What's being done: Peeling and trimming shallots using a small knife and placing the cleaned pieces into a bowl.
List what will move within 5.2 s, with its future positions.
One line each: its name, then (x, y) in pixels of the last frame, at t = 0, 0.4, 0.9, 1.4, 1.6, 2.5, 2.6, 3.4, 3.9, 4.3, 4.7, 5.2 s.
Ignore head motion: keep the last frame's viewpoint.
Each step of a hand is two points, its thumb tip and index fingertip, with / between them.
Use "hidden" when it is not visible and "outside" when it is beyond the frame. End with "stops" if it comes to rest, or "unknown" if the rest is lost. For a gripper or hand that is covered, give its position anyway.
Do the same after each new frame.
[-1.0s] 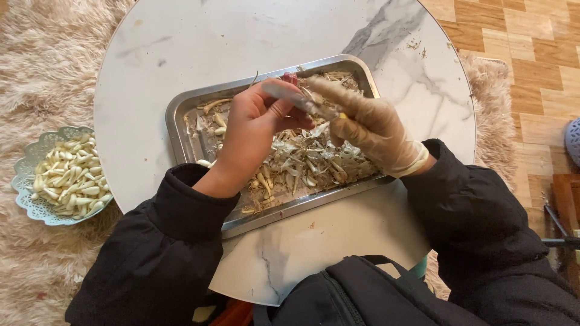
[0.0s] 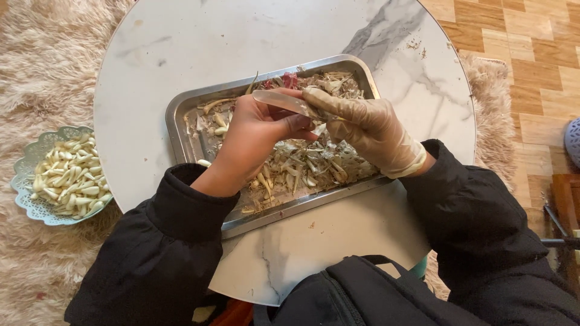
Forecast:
small knife with yellow handle: (294, 104) (294, 108) (294, 108) (289, 120) (289, 121) (289, 122) (289, 121) (295, 112) (296, 105) (293, 122) stops
left hand: (308, 117)/(309, 101) (312, 126)/(311, 102) (314, 130)/(312, 106) (309, 129)/(313, 105) (310, 130)/(312, 105) (310, 130)/(311, 107) (309, 130)/(310, 107) (314, 129)/(311, 108) (314, 130)/(314, 114) (312, 125)/(311, 103) stops
right hand: (323, 124)/(308, 100) (317, 131)/(306, 102) (323, 133)/(308, 111) (324, 140)/(308, 109) (322, 140)/(305, 108) (321, 146)/(302, 102) (319, 140)/(303, 106) (324, 133)/(306, 105) (332, 132)/(315, 105) (321, 142)/(307, 97) stops

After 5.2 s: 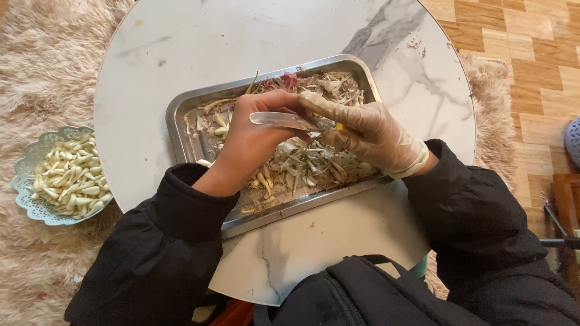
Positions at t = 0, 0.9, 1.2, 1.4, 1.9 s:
right hand: (324, 138)/(309, 104) (324, 139)/(311, 119) (326, 147)/(310, 102) (327, 145)/(309, 108) (327, 137)/(313, 111)

